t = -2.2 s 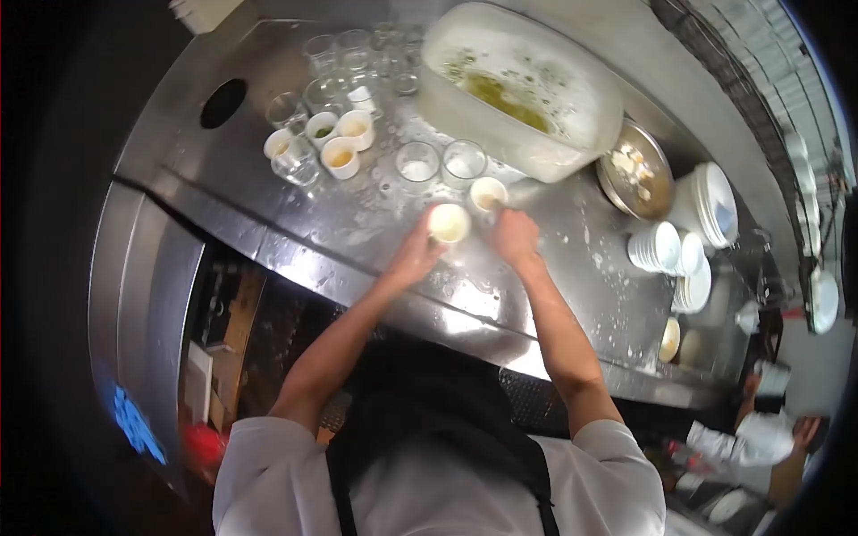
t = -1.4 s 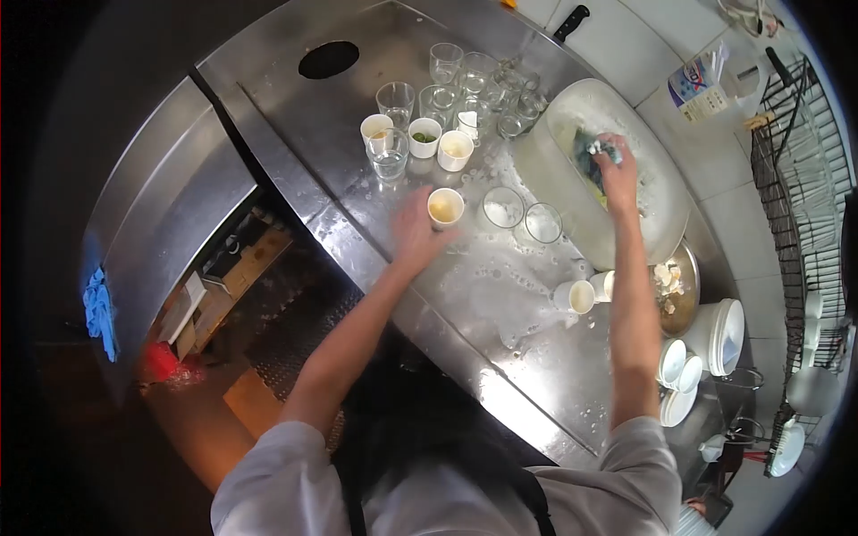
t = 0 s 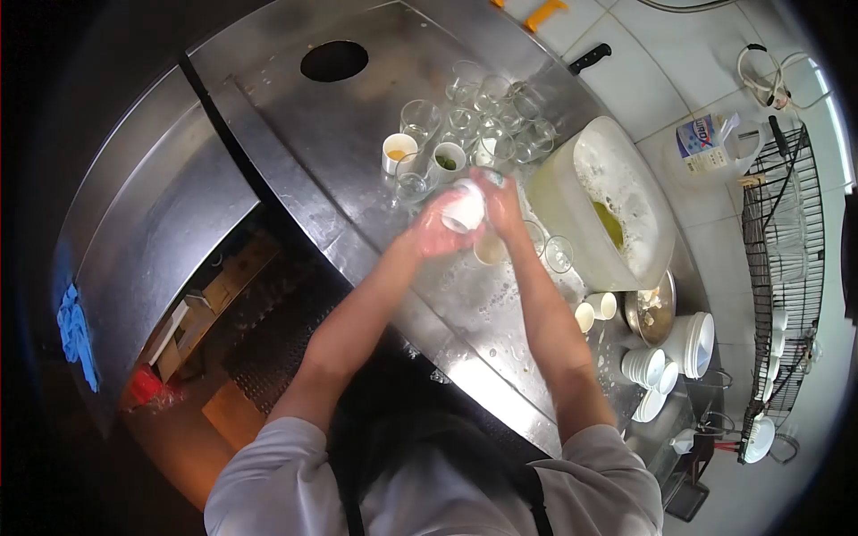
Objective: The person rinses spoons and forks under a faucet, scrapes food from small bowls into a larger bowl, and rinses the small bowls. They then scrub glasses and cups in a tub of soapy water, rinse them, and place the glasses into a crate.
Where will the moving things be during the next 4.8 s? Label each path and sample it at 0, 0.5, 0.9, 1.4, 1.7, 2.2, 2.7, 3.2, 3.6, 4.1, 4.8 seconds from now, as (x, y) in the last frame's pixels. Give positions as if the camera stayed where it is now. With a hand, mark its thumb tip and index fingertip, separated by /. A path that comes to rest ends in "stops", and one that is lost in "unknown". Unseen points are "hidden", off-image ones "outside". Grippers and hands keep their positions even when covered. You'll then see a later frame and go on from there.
green and blue sponge: (489, 181) (497, 189) (625, 186) (522, 155) (424, 197) (393, 144) (402, 140) (630, 196) (646, 215) (666, 243) (635, 375)
white cup with cream residue: (463, 209) (471, 219) (474, 201) (532, 211) stops
white cup with orange residue: (398, 153) (398, 153) (398, 153) (398, 153) (398, 153) (397, 163) (395, 175) (422, 215) stops
white cup with green residue: (448, 161) (448, 161) (448, 161) (448, 161) (448, 161) (448, 161) (448, 161) (448, 161) (452, 157) (588, 229) (620, 374)
clear drinking glass: (410, 181) (410, 181) (410, 181) (419, 181) (419, 210) (417, 224) (463, 218) stops
left hand: (468, 197)/(482, 203) (476, 203)/(490, 211) (478, 217)/(477, 184) (429, 203)/(403, 173) (442, 214)/(416, 182) (422, 226)/(408, 188) (394, 157)/(408, 166) (431, 186)/(435, 171) (445, 180)/(451, 166) (561, 260)/(560, 236) (677, 331)/(686, 311)
right hand: (471, 170)/(469, 172) (508, 173)/(501, 177) (623, 178)/(624, 180) (526, 170)/(526, 147) (423, 209)/(428, 197) (384, 151)/(399, 144) (402, 126)/(408, 139) (615, 190)/(626, 189) (584, 229)/(583, 225) (669, 246)/(674, 233) (630, 380)/(641, 370)

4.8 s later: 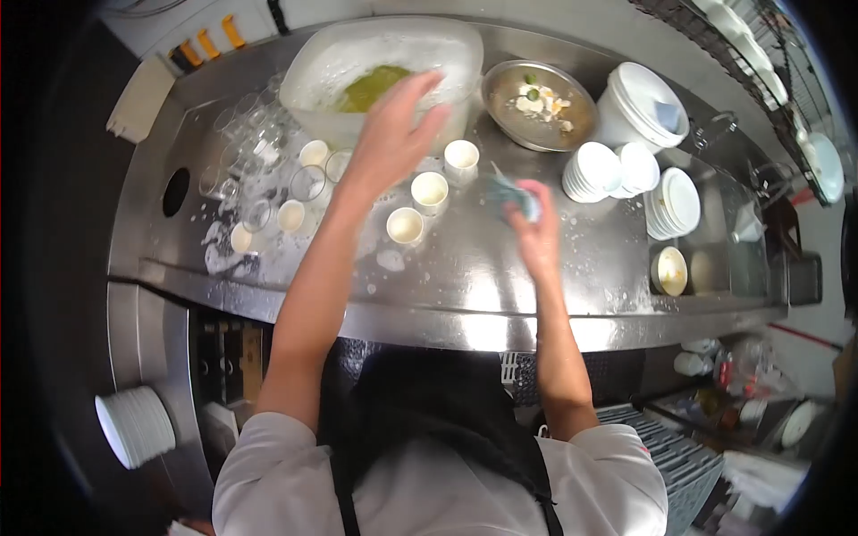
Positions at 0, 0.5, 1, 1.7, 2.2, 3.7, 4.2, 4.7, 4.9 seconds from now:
green and blue sponge: (512, 200) (414, 234) (378, 66) (390, 76) (398, 82) (187, 167) (205, 138) (228, 109) (314, 49)
white cup with green residue: (405, 226) (406, 238) (384, 215) (389, 208) stops
clear drinking glass: (216, 183) (216, 183) (216, 183) (216, 183) (216, 183) (193, 195) (220, 198) stops
clear drinking glass: hidden hidden hidden hidden hidden (245, 153) (233, 178) (191, 170) (218, 164)
left hand: (435, 113)/(431, 84) (419, 241)/(397, 223) (366, 227)/(350, 200) (268, 139)/(272, 136) (182, 134)/(190, 123) (200, 188)/(212, 179) (232, 208)/(233, 190) (207, 176)/(209, 155) (241, 180)/(231, 152)
right hand: (509, 211)/(517, 189) (393, 233)/(396, 222) (370, 73)/(381, 70) (416, 111)/(426, 107) (383, 80)/(389, 71) (180, 159)/(192, 156) (243, 172)/(255, 159) (216, 103)/(236, 97) (303, 52)/(312, 45)

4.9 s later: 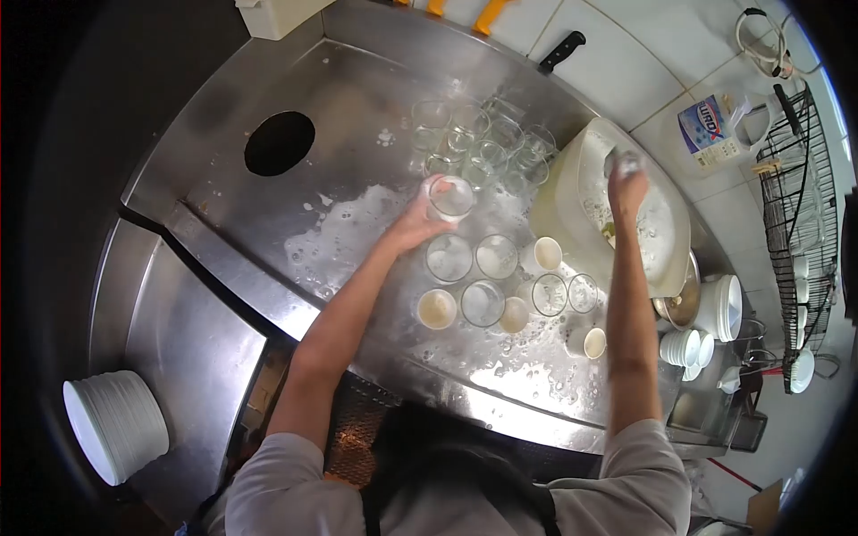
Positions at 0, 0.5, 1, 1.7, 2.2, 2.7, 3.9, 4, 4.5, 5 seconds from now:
green and blue sponge: (622, 163) (545, 131) (476, 162) (409, 171) (624, 163) (505, 84) (390, 141) (382, 146) (534, 79) (601, 169)
clear drinking glass: (449, 198) (531, 229) stops
clear drinking glass: hidden hidden (458, 197) (484, 198) (502, 200) stops
clear drinking glass: hidden hidden hidden (409, 183) (451, 177) (459, 193) stops
clear drinking glass: hidden hidden hidden hidden hidden (375, 169) (428, 219) stops
clear drinking glass: hidden hidden hidden hidden hidden hidden (395, 172) (381, 160) (378, 160) (386, 200)
left hand: (452, 228)/(443, 176) (471, 236)/(489, 222) (474, 183)/(473, 184) (424, 174)/(412, 165) (458, 203)/(442, 163) (365, 179)/(363, 159) (398, 194)/(385, 162) (402, 161)/(393, 143) (387, 178)/(367, 141) (372, 186)/(386, 188)
right hand: (612, 155)/(617, 153) (545, 146)/(548, 129) (466, 152)/(475, 157) (402, 157)/(408, 155) (619, 156)/(624, 165) (512, 94)/(509, 71) (414, 161)/(422, 151) (382, 157)/(386, 146) (551, 58)/(545, 80) (598, 170)/(597, 163)

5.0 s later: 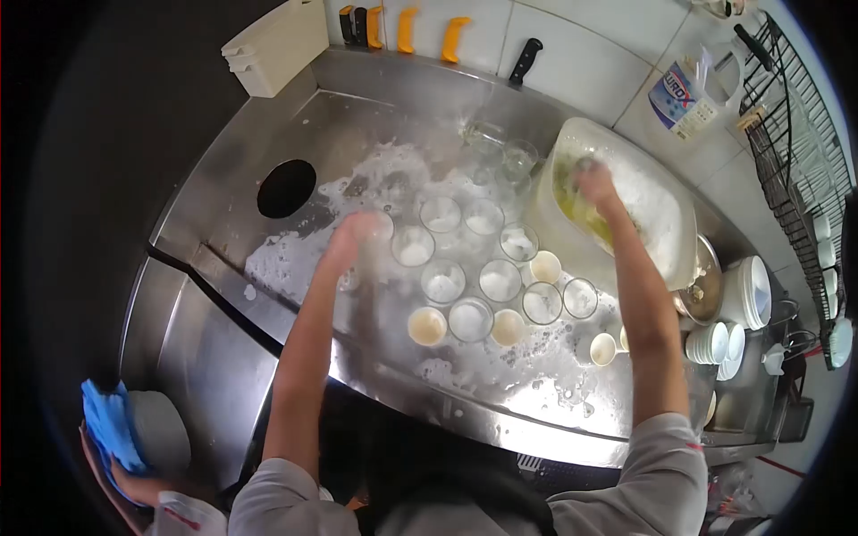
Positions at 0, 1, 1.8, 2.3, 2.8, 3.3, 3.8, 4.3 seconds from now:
green and blue sponge: (583, 169) (486, 127) (466, 136) (451, 143) (418, 139) (429, 128) (440, 118) (481, 125)
clear drinking glass: (374, 228) (371, 245) stops
clear drinking glass: hidden (428, 157) (480, 182) stops
clear drinking glass: hidden hidden (463, 127) (394, 164) (379, 167) (404, 198) stops
clear drinking glass: hidden hidden (517, 157) (517, 157) (517, 157) (459, 146) (395, 139) (395, 146)
left hand: (362, 217)/(377, 218) (428, 168)/(429, 147) (468, 147)/(462, 117) (402, 183)/(390, 148) (378, 152)/(401, 158) (382, 206)/(399, 177) (388, 123)/(407, 128) (380, 165)/(384, 136)
right hand: (579, 170)/(579, 164) (475, 94)/(483, 111) (574, 221)/(583, 219) (439, 137)/(435, 111) (405, 117)/(420, 127) (493, 165)/(502, 162) (435, 95)/(442, 109) (498, 182)/(511, 183)

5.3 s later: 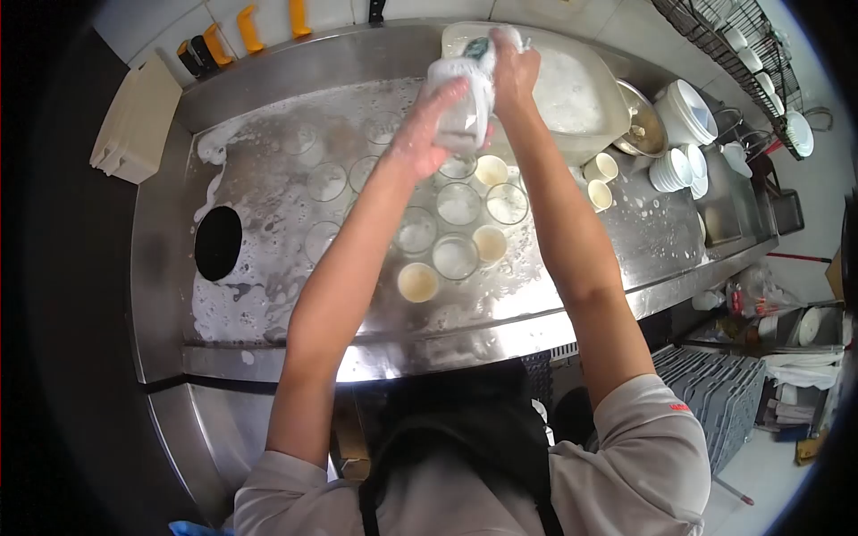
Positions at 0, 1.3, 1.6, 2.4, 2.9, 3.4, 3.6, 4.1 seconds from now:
green and blue sponge: (485, 51) (542, 68) stops
white cup with orange residue: (488, 244) (414, 281) (478, 271) (645, 197) stops
white cup with orange residue: (417, 283) (436, 325) (494, 315) (641, 233) stops
clear drinking glass: (456, 256) (456, 256) (456, 256) (456, 256) (456, 256) (456, 256) (456, 256) (473, 244)
clear drinking glass: (507, 204) (507, 204) (507, 204) (507, 204) (507, 204) (522, 191) (514, 196) (506, 213)
clear drinking glass: (538, 183) (538, 183) (538, 183) (538, 183) (573, 196) (537, 255) (530, 253) (515, 270)
clear drinking glass: (414, 230) (414, 230) (414, 230) (414, 230) (414, 230) (415, 218) (416, 230) (393, 245)
clear drinking glass: (365, 221) (365, 221) (365, 221) (367, 220) (369, 220) (370, 217) (369, 226) (345, 239)
clear drinking glass: (323, 243) (344, 279) (357, 287) (418, 282) (413, 260) (410, 260) (409, 272) (387, 287)
left hand: (463, 84)/(471, 80) (338, 277)/(341, 247) (346, 282)/(347, 246) (422, 273)/(420, 229) (417, 260)/(412, 226) (402, 260)/(409, 240) (398, 269)/(407, 251) (376, 283)/(382, 265)
right hand: (491, 34)/(489, 52) (431, 318)/(415, 310) (494, 308)/(482, 300) (624, 189)/(626, 179) (569, 207)/(565, 184) (534, 224)/(529, 198) (516, 227)/(502, 197) (510, 250)/(491, 238)

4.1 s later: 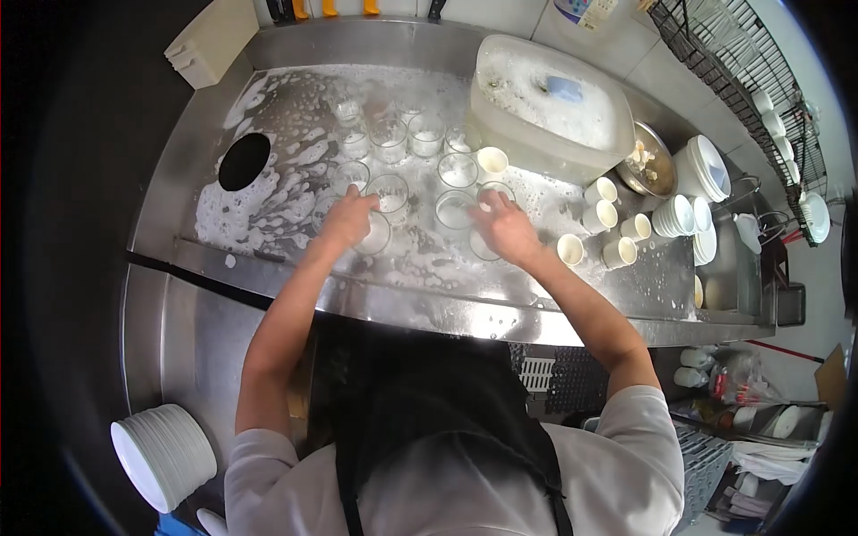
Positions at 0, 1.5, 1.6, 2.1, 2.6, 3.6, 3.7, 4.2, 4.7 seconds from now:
clear drinking glass: (456, 210) (673, 247) (690, 276) (720, 293) (756, 288) (758, 255) (759, 250) (758, 256) (757, 262)
clear drinking glass: (496, 198) (697, 207) (712, 245) (731, 270) (765, 276) (767, 253) (767, 243) (764, 246) (760, 249)
clear drinking glass: (487, 243) (636, 231) (658, 261) (695, 286) (740, 289) (747, 265) (748, 248) (747, 255) (747, 262)
clear drinking glass: (387, 194) (719, 222) (733, 253) (743, 272) (771, 266) (767, 248) (770, 254) (764, 254) (757, 254)
clear drinking glass: (457, 170) (718, 240) (731, 272) (746, 286) (775, 279) (775, 251) (775, 246) (772, 250) (769, 255)
clear drinking glass: (350, 178) (714, 192) (730, 227) (739, 259) (768, 256) (765, 242) (769, 245) (761, 246) (753, 248)
clear drinking glass: (371, 233) (695, 250) (711, 281) (729, 294) (762, 280) (765, 263) (768, 267) (762, 267) (756, 267)
left hand: (362, 222)/(373, 208) (706, 240)/(713, 223) (720, 268)/(729, 257) (733, 285)/(739, 277) (767, 269)/(768, 267) (766, 258)/(765, 252) (769, 262)/(767, 255) (730, 271)/(731, 268) (755, 266)/(754, 258)
right hand: (486, 222)/(471, 205) (727, 286)/(729, 274) (737, 307)/(738, 298) (746, 311)/(749, 302) (774, 293)/(775, 287) (777, 271)/(777, 266) (778, 266)/(777, 259) (744, 281)/(740, 278) (771, 270)/(769, 263)

